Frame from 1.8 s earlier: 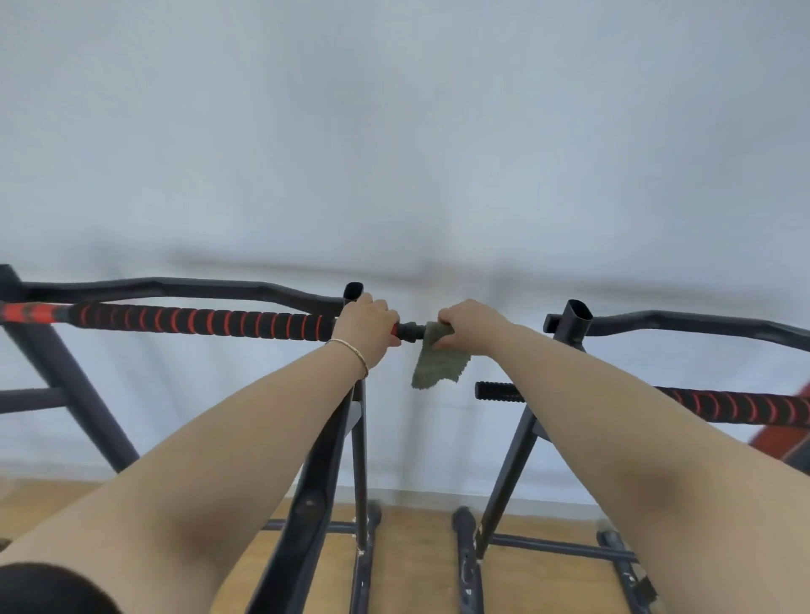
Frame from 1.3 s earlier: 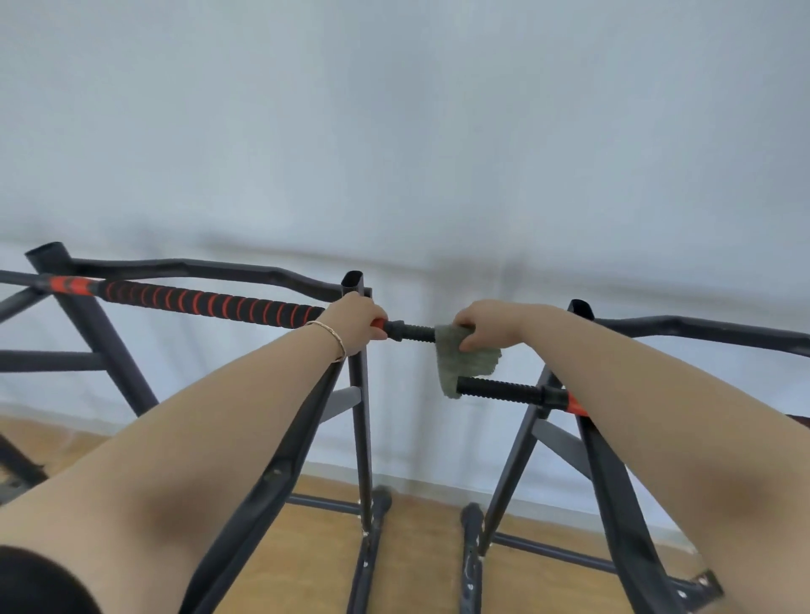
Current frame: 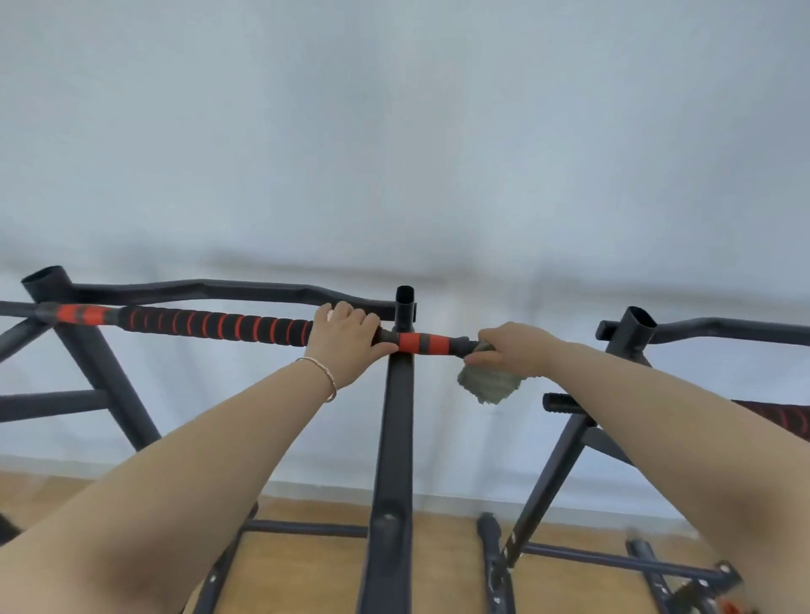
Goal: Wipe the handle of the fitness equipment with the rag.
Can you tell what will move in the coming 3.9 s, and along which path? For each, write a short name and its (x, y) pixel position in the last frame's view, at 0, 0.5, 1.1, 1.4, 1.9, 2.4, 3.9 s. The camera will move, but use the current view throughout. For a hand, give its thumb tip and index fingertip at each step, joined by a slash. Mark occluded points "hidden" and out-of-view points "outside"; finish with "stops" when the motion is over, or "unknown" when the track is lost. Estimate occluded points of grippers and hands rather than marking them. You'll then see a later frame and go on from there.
green rag: (489, 379) (489, 368) (430, 375) (432, 364) (405, 366) (406, 359) (326, 409)
black and red barbell bar with foam grip: (247, 328) (248, 328) (242, 328) (234, 331) (239, 336) (235, 343) (221, 368)
left hand: (392, 343)/(365, 335) (393, 339)/(365, 335) (386, 338)/(359, 335) (387, 339)/(359, 336) (332, 345)/(348, 323) (329, 350)/(334, 342) (266, 368)/(268, 364)
right hand: (467, 357)/(494, 360) (467, 328)/(483, 360) (410, 351)/(432, 339) (419, 317)/(431, 343) (383, 348)/(414, 345) (404, 314)/(418, 338) (308, 387)/(345, 372)

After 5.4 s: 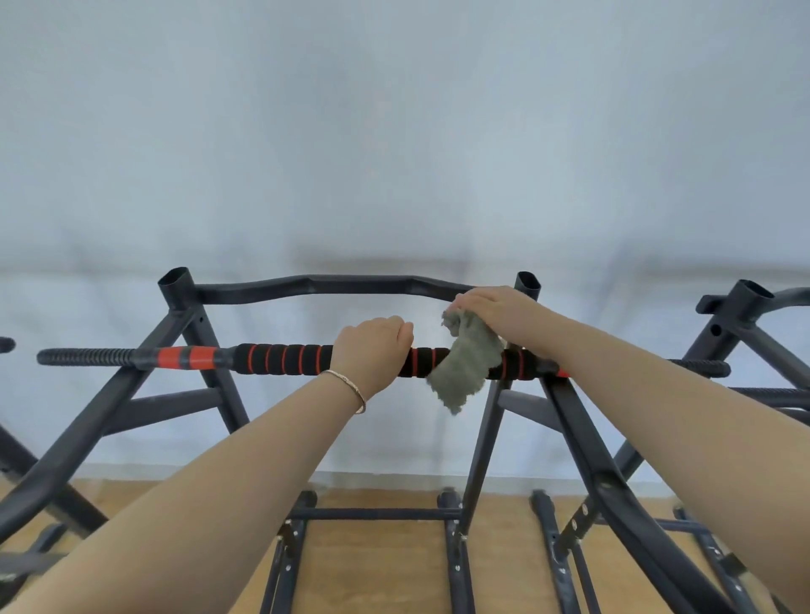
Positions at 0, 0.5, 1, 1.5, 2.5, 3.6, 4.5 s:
green rag: (464, 360) (447, 342) (441, 346) (441, 351) (433, 353) (446, 366) (427, 367)
black and red barbell bar with foam grip: (380, 361) (386, 351) (386, 351) (386, 351) (386, 351) (393, 348) (385, 347)
left hand: (394, 344)/(395, 339) (440, 301)/(446, 311) (429, 303)/(427, 309) (436, 311)/(429, 307) (406, 313)/(388, 285) (428, 351)/(435, 324) (416, 336)/(409, 335)
right hand: (458, 299)/(448, 323) (471, 303)/(451, 270) (458, 308)/(442, 284) (449, 301)/(449, 297) (461, 306)/(463, 291) (474, 350)/(494, 365) (450, 311)/(482, 351)

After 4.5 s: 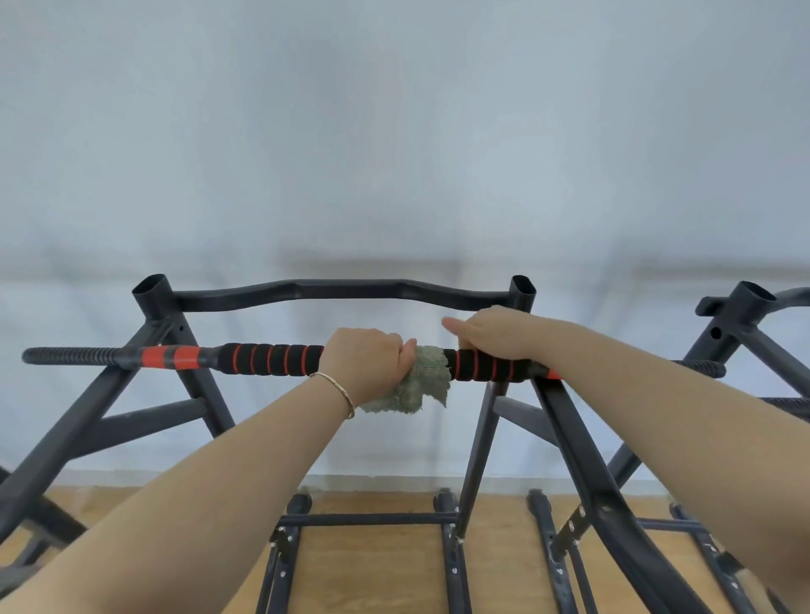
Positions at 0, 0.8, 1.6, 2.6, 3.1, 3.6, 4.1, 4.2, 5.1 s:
green rag: (418, 379) (401, 378) (380, 369) (363, 368) (328, 371) (351, 364) (329, 362) (329, 361) (303, 362)
black and red barbell bar with foam grip: (372, 362) (359, 364) (363, 358) (359, 358) (358, 359) (363, 355) (362, 357) (362, 357) (354, 358)
left hand: (406, 348)/(399, 344) (394, 347)/(373, 360) (362, 343)/(369, 331) (332, 348)/(332, 348) (317, 338)/(320, 337) (329, 362)/(328, 343) (309, 358)/(303, 340) (309, 358)/(302, 339) (280, 354)/(269, 352)
right hand: (442, 320)/(475, 361) (449, 338)/(467, 355) (439, 341)/(449, 364) (413, 330)/(420, 350) (403, 340)/(421, 363) (408, 356)/(397, 349) (384, 328)/(387, 335) (371, 333)/(383, 347) (355, 352)/(344, 345)

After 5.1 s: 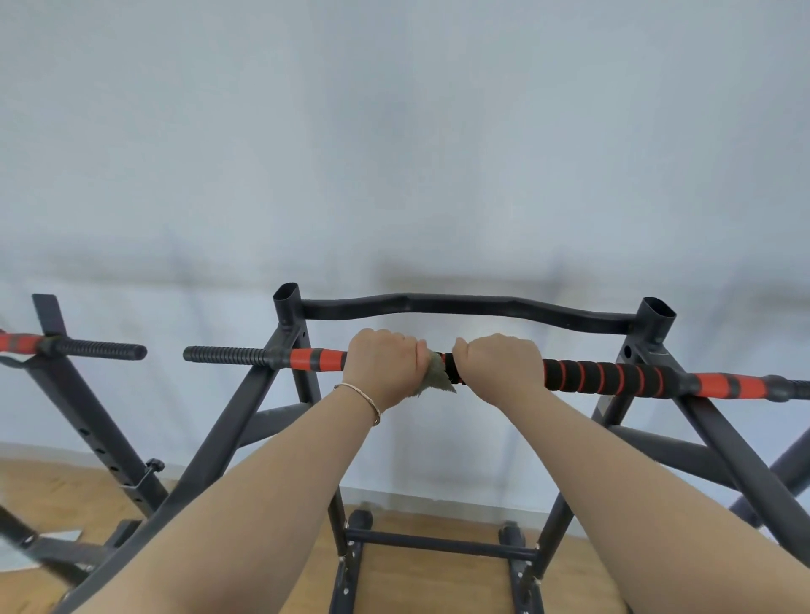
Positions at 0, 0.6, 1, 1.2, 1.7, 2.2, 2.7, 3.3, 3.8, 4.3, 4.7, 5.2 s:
green rag: (435, 373) (417, 364) (409, 368) (400, 364) (379, 370) (364, 354) (347, 356) (430, 341) (430, 371) (400, 395) (404, 392) (400, 388)
black and red barbell bar with foam grip: (509, 372) (497, 365) (495, 369) (495, 369) (497, 368) (490, 375) (509, 384) (509, 384) (509, 384) (507, 388) (499, 384) (501, 384)
left hand: (412, 364)/(404, 361) (394, 363)/(393, 359) (386, 364)/(384, 355) (369, 361)/(376, 351) (356, 352)/(345, 373) (333, 379)/(344, 334) (346, 321)/(337, 328) (391, 330)/(371, 338) (387, 343)/(378, 344) (329, 349)/(333, 347) (331, 346)/(323, 390) (329, 362)/(336, 367)
right hand: (484, 368)/(473, 359) (468, 347)/(463, 345) (452, 355)/(473, 372) (448, 351)/(469, 363) (431, 357)/(440, 363) (380, 353)/(398, 347) (383, 342)/(376, 356) (482, 286)/(470, 286) (494, 297)/(486, 301) (386, 390)/(401, 361) (380, 372)/(416, 383) (395, 371)/(433, 375)

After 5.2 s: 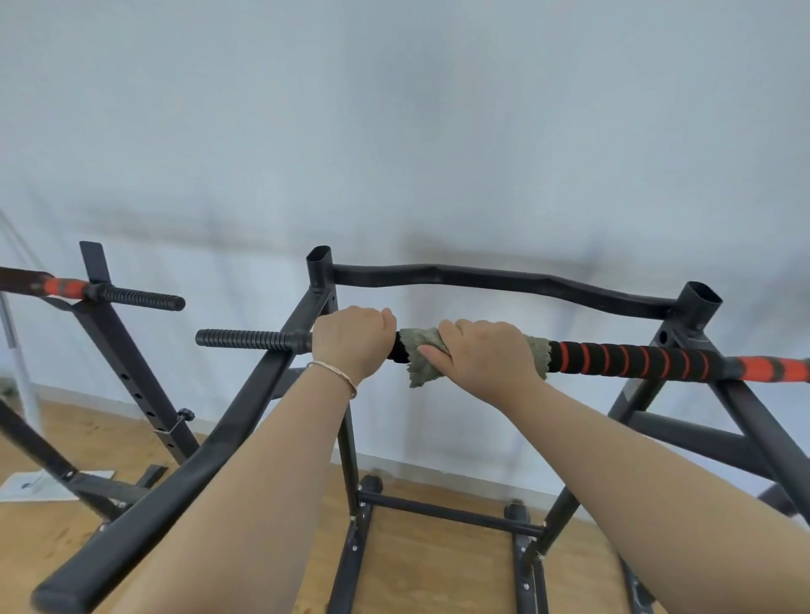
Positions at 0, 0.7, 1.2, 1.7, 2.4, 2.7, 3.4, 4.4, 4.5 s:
green rag: (430, 354) (440, 355) (456, 347) (462, 348) (459, 345) (480, 350) (483, 345) (509, 340) (510, 331)
black and red barbell bar with foam grip: (537, 356) (538, 356) (534, 348) (529, 341) (537, 346) (538, 347) (545, 349) (547, 339) (552, 340)
left hand: (361, 325)/(368, 330) (381, 340)/(402, 303) (396, 326)/(392, 345) (399, 342)/(407, 340) (403, 332)/(413, 330) (409, 335)/(411, 346) (427, 338)/(427, 342) (444, 332)/(440, 333) (443, 323)/(449, 314)
right hand: (428, 336)/(464, 345) (452, 335)/(481, 354) (470, 331)/(483, 334) (471, 315)/(488, 334) (480, 332)/(499, 343) (488, 321)/(504, 335) (519, 347)/(523, 342) (504, 326)/(504, 321) (504, 342)/(509, 325)

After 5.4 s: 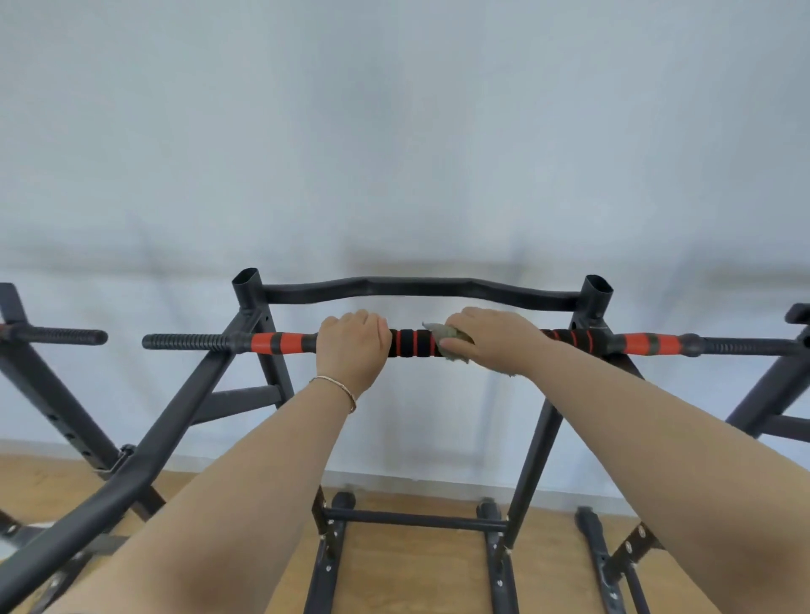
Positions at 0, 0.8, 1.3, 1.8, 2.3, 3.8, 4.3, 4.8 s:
green rag: (448, 341) (485, 363) (496, 379) (465, 343) (500, 373) (517, 343) (539, 357) (521, 359)
left hand: (374, 340)/(372, 341) (415, 352)/(411, 346) (393, 346)/(401, 328) (398, 338)/(410, 322) (410, 341)/(420, 321) (447, 340)/(458, 325) (424, 326)/(437, 309) (419, 355)/(425, 347)
right hand: (442, 338)/(461, 348) (466, 331)/(478, 348) (459, 343)/(445, 328) (460, 357)/(484, 347) (455, 326)/(488, 349) (502, 337)/(533, 347) (499, 312)/(503, 328) (487, 311)/(504, 340)

